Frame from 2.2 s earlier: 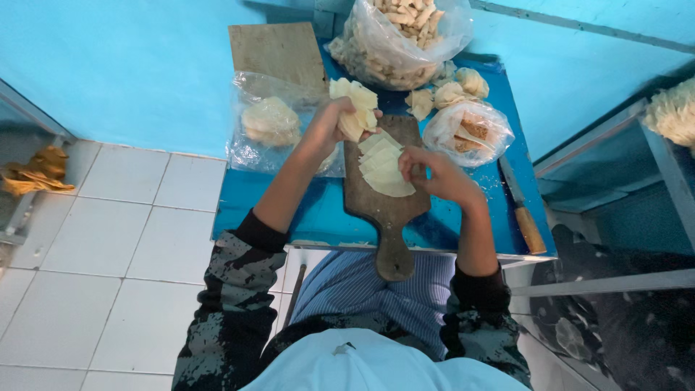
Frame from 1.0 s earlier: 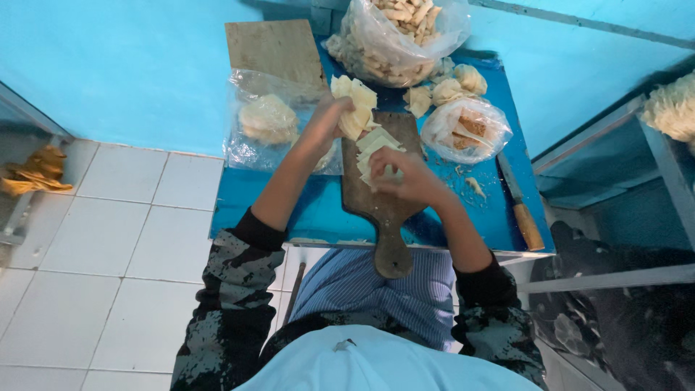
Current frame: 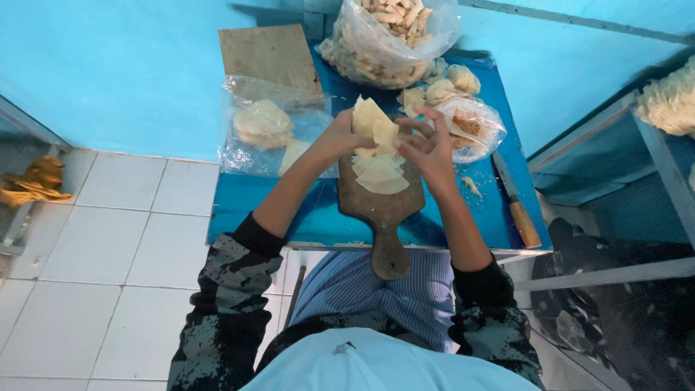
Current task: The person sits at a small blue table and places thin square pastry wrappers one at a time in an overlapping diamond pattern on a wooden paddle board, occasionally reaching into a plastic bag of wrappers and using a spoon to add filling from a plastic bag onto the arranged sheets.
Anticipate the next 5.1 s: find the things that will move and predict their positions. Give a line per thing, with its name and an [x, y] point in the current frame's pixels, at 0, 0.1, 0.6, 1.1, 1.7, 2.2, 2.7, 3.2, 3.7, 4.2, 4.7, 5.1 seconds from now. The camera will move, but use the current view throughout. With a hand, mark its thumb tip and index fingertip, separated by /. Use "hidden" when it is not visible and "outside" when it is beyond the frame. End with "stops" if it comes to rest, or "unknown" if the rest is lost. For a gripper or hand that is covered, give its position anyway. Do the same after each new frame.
stack of pale yellow wrappers: [370, 122] [369, 123] [362, 126] [374, 128] [378, 124] [377, 125] [379, 127] [378, 128] [360, 125] [297, 135] stops
torn wrapper piece: [384, 130] [385, 136] [437, 70] stops
thin pastry wrapper: hidden hidden hidden hidden hidden hidden hidden hidden [413, 118] [407, 129] [393, 132] [383, 135]
left hand: [376, 145]/[378, 122] [374, 149]/[377, 128] [365, 110]/[370, 107] [374, 111]/[391, 116] [380, 132]/[388, 110] [380, 137]/[388, 106] [383, 139]/[389, 111] [379, 138]/[388, 108] [349, 109]/[354, 113] [388, 136]/[380, 130] [390, 140]/[384, 133] [382, 135]/[384, 134]
right hand: [400, 146]/[419, 114] [393, 149]/[409, 115] [444, 93]/[460, 67] [374, 146]/[385, 124] [381, 142]/[396, 118] [378, 144]/[394, 124] [382, 141]/[396, 120] [384, 141]/[402, 113] [429, 115]/[443, 101] [414, 122]/[427, 109] [399, 131]/[415, 116] [386, 140]/[406, 120]

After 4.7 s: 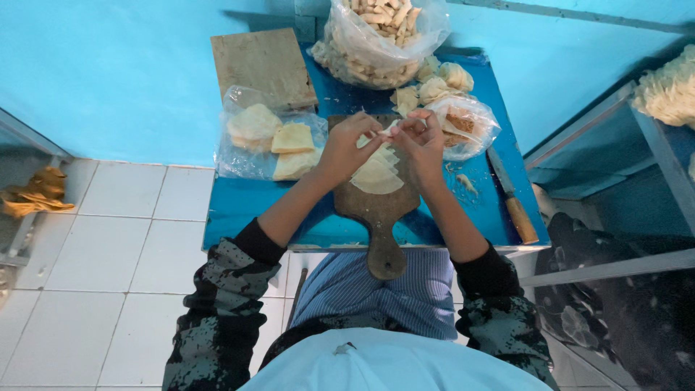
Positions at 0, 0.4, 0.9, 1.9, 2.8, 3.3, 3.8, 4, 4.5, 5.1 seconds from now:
thin pastry wrapper: [388, 131] [379, 135] [380, 141] [398, 122] [382, 162] [380, 188] stops
thin pastry wrapper: hidden hidden hidden [373, 117] [363, 148] [368, 143] [373, 139] [379, 151] [377, 157] [375, 174]
left hand: [385, 140]/[379, 133] [378, 136]/[379, 134] [378, 136]/[380, 132] [355, 108]/[360, 118] [366, 161]/[365, 156] [363, 201]/[361, 189] [374, 139]/[375, 112] [374, 151]/[374, 118] [375, 172]/[385, 144] [354, 189]/[358, 183]
right hand: [394, 131]/[410, 115] [382, 140]/[400, 120] [384, 137]/[397, 127] [425, 119]/[435, 105] [406, 160]/[402, 141] [410, 197]/[392, 185] [379, 156]/[387, 124] [393, 157]/[399, 126] [391, 161]/[396, 131] [400, 190]/[384, 162]

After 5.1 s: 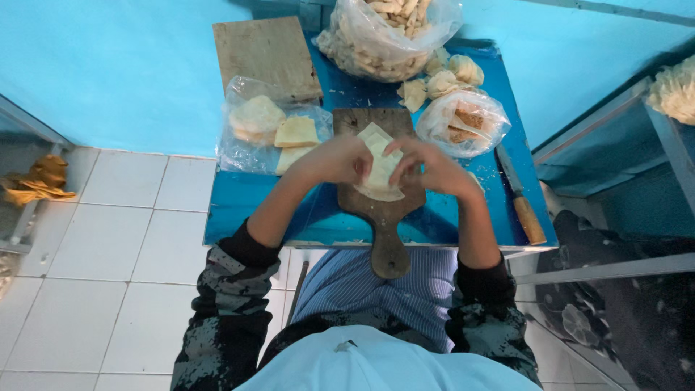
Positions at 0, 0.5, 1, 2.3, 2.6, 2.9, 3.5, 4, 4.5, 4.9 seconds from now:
thin pastry wrapper: [379, 168] [376, 183] [388, 149] [378, 198] stops
thin pastry wrapper: hidden hidden hidden hidden hidden hidden hidden hidden [307, 127] [335, 97]
left hand: [357, 183]/[361, 177] [361, 190]/[365, 186] [384, 139]/[385, 139] [355, 185]/[348, 178] [357, 185]/[353, 177] [429, 250]/[425, 243] unknown
right hand: [404, 185]/[388, 156] [399, 185]/[389, 163] [403, 157]/[401, 117] [399, 195]/[407, 172] [404, 187]/[409, 169] [411, 183]/[423, 158] [345, 145]/[338, 130] [321, 135]/[309, 121] [313, 127]/[311, 97] [351, 90]/[361, 64]

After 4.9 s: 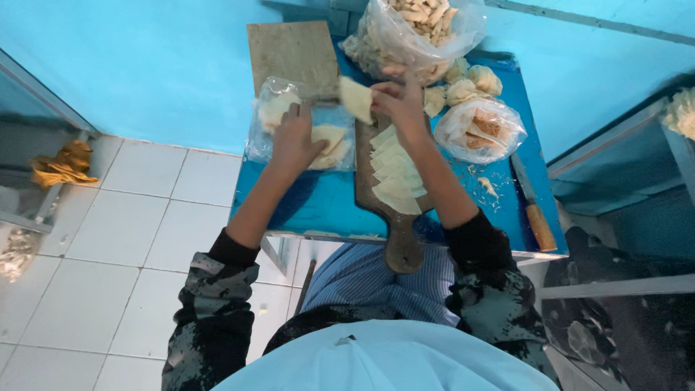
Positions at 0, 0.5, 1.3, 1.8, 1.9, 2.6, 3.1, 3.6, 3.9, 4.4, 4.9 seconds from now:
thin pastry wrapper: [356, 100] [421, 184] [427, 214] [418, 220] [418, 223] [452, 214] [401, 208] [395, 204] [393, 207] [400, 209] [403, 212]
left hand: [327, 141]/[314, 106] [414, 200]/[411, 189] [424, 215]/[425, 206] [411, 216]/[413, 204] [405, 214]/[408, 203] [377, 207]/[388, 197] [389, 208]/[394, 192] [378, 202]/[372, 190] [368, 192]/[362, 186] [375, 196]/[368, 193] [367, 153]/[344, 142]
right hand: [371, 94]/[383, 69] [429, 181]/[453, 161] [427, 224]/[458, 205] [419, 225]/[451, 205] [424, 220]/[451, 201] [454, 217]/[473, 211] [415, 211]/[423, 184] [400, 204]/[420, 180] [411, 207]/[426, 185] [420, 205]/[422, 190] [476, 202]/[473, 185]

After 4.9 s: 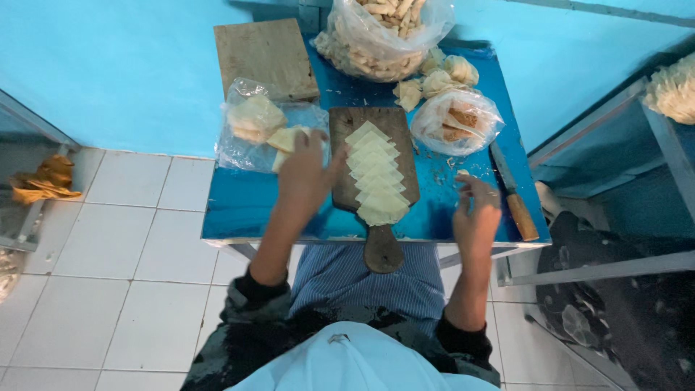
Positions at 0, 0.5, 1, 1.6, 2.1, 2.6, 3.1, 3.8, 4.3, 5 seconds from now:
left hand: [347, 151]/[324, 142] [327, 115]/[296, 106] [362, 199]/[353, 181] [372, 216]/[372, 203] stops
right hand: [461, 194]/[457, 177] [472, 192]/[461, 174] [477, 197]/[467, 180] [405, 205]/[383, 189] [407, 202]/[389, 186] [406, 196]/[385, 179] [407, 190]/[382, 174] [411, 176]/[387, 153] [409, 175]/[383, 155] [408, 163]/[384, 148]

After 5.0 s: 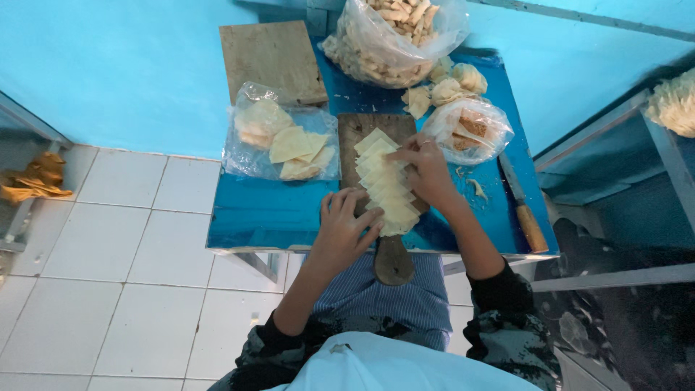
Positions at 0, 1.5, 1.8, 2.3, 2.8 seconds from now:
right hand: [412, 169]/[388, 154] [408, 153]/[383, 126] [399, 149]/[384, 132] [405, 158]/[381, 140] [401, 147]/[383, 128]

